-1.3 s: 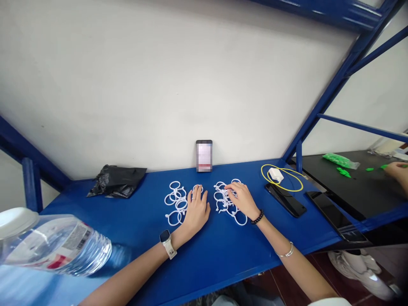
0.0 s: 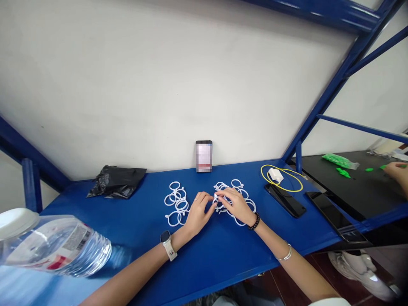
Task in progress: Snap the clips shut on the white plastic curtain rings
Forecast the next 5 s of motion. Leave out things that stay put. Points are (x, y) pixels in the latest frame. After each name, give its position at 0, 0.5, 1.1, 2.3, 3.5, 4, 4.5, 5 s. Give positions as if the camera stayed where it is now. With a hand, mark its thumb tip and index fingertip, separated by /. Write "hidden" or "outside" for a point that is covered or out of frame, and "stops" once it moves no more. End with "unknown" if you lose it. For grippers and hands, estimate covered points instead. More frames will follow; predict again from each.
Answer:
white plastic curtain ring: (215, 200) (216, 203) (218, 206) (227, 194) hidden hidden hidden hidden
white plastic curtain ring: (175, 185) (175, 185) (175, 185) hidden (216, 200) (220, 207) (223, 199) (224, 197)
white plastic curtain ring: (180, 194) (180, 194) (180, 194) hidden (214, 203) (214, 215) (207, 211) (208, 212)
left hand: (215, 203)/(215, 201) (217, 200)/(219, 210) (219, 203)/(211, 216) (186, 193)/(192, 191) (219, 201)/(217, 203) (221, 213)/(219, 217) (218, 204)/(214, 213) (209, 205)/(216, 196)
right hand: (220, 197)/(214, 195) (218, 200)/(219, 206) (220, 199)/(229, 211) (226, 191)/(228, 200) (219, 197)/(219, 198) (218, 201)/(222, 213) (223, 194)/(229, 208) (219, 198)/(223, 204)

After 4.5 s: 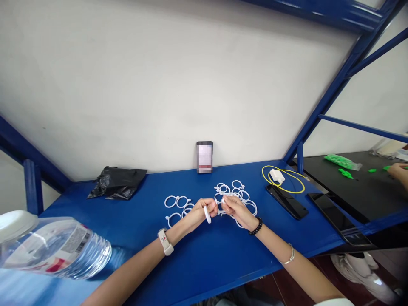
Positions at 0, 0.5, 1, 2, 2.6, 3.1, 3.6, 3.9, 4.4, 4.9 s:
white plastic curtain ring: (207, 213) (209, 214) (217, 198) (220, 198) (231, 193) hidden hidden hidden hidden hidden
white plastic curtain ring: (170, 201) (170, 201) (170, 201) (170, 201) (188, 198) (202, 195) (214, 203) (214, 210) (210, 210) (212, 216)
left hand: (218, 205)/(214, 215) (209, 207)/(216, 197) (215, 197)/(215, 199) (217, 198)/(220, 203) (180, 199)/(179, 200) (199, 195)/(197, 198) (208, 201)/(209, 202) (215, 208)/(214, 211) (214, 211)/(213, 221) (211, 207)/(212, 222)
right hand: (224, 195)/(229, 210) (220, 199)/(224, 206) (222, 197)/(224, 202) (226, 191)/(226, 204) (229, 189)/(231, 198) (220, 199)/(221, 203) (217, 201)/(216, 208) (212, 209)/(218, 217) (213, 210)/(209, 207) (215, 212)/(213, 214)

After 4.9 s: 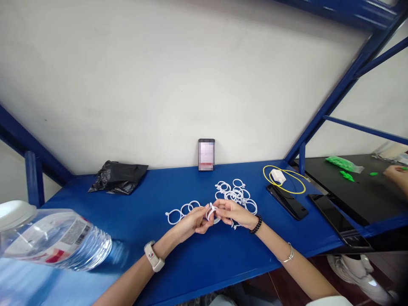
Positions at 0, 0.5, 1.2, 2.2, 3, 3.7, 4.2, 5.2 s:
white plastic curtain ring: (212, 213) (215, 217) (222, 194) hidden hidden hidden hidden hidden
white plastic curtain ring: (194, 206) (194, 206) hidden (211, 209) (214, 216) (232, 189) hidden hidden
white plastic curtain ring: (174, 217) (174, 217) (174, 217) (174, 217) (174, 217) (174, 217) (173, 217) (206, 209)
left hand: (212, 205)/(212, 220) (214, 212)/(208, 225) (203, 196)/(209, 197) (214, 210)/(212, 215) (213, 212)/(211, 219) (193, 196)/(194, 198) (177, 205)/(173, 204) (208, 210)/(210, 210)
right hand: (216, 209)/(213, 211) (218, 210)/(221, 219) (227, 189)/(227, 201) (214, 209)/(211, 210) (221, 211)/(219, 217) (232, 186)/(230, 193) (232, 188)/(230, 192) (212, 210)/(211, 213)

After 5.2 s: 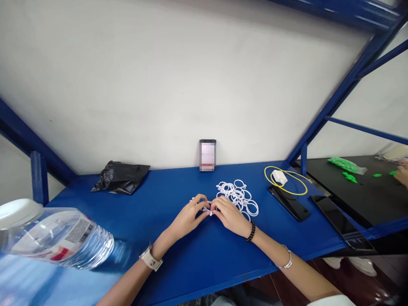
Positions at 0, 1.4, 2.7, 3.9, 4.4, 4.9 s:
white plastic curtain ring: (208, 209) (241, 189) hidden hidden hidden hidden
white plastic curtain ring: hidden (201, 203) (210, 221) (217, 205) hidden hidden
white plastic curtain ring: (191, 222) (191, 222) (191, 222) (201, 206) (209, 215) (210, 216)
left hand: (209, 210)/(211, 210) (200, 200)/(208, 199) (213, 209)/(214, 225) (196, 204)/(197, 205) (209, 209)/(210, 212) (211, 209)/(210, 208)
right hand: (213, 210)/(212, 214) (237, 185)/(236, 190) (215, 212)/(217, 228) (215, 206)/(217, 216) (214, 212)/(216, 213) (213, 217)/(213, 219)

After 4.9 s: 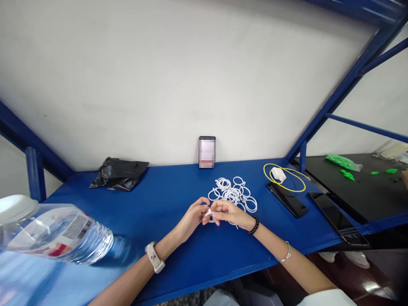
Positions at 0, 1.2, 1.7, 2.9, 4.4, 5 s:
white plastic curtain ring: (209, 212) (234, 188) hidden hidden hidden hidden
pile of white curtain rings: (232, 196) (232, 196) (224, 203) (171, 195) stops
left hand: (210, 205)/(209, 205) (210, 210)/(213, 196) (227, 238)/(238, 215) (199, 198)/(201, 187) (211, 208)/(213, 206) (209, 207)/(210, 212)
right hand: (212, 213)/(212, 215) (229, 185)/(229, 196) (229, 188)/(225, 181) (217, 211)/(213, 191) (214, 210)/(213, 205) (211, 219)/(210, 207)

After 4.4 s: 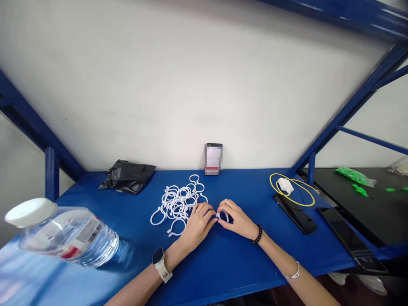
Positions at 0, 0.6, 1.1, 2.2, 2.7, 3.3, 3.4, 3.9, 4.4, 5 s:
white plastic curtain ring: (222, 217) (220, 218) (221, 219) (225, 207) (222, 215) (218, 222) (218, 223) (231, 206) (230, 206) hidden
white plastic curtain ring: (194, 178) (194, 178) (194, 178) (194, 178) (194, 178) (194, 178) (194, 178) (194, 178) (194, 176) (224, 208)
left hand: (216, 217)/(217, 215) (214, 216)/(215, 221) (216, 216)/(214, 223) (206, 215)/(218, 214) (215, 224)/(224, 217) (223, 228)/(218, 223) (222, 227)/(217, 226) (205, 206)/(207, 196) (199, 178)/(201, 179) (224, 206)/(226, 207)
right hand: (219, 219)/(217, 214) (216, 229)/(214, 215) (216, 226)/(215, 218) (224, 208)/(222, 210) (225, 208)/(222, 208) (223, 213)/(226, 218) (222, 213)/(226, 218) (234, 198)/(233, 201) (229, 200)/(228, 206) (221, 210)/(220, 204)

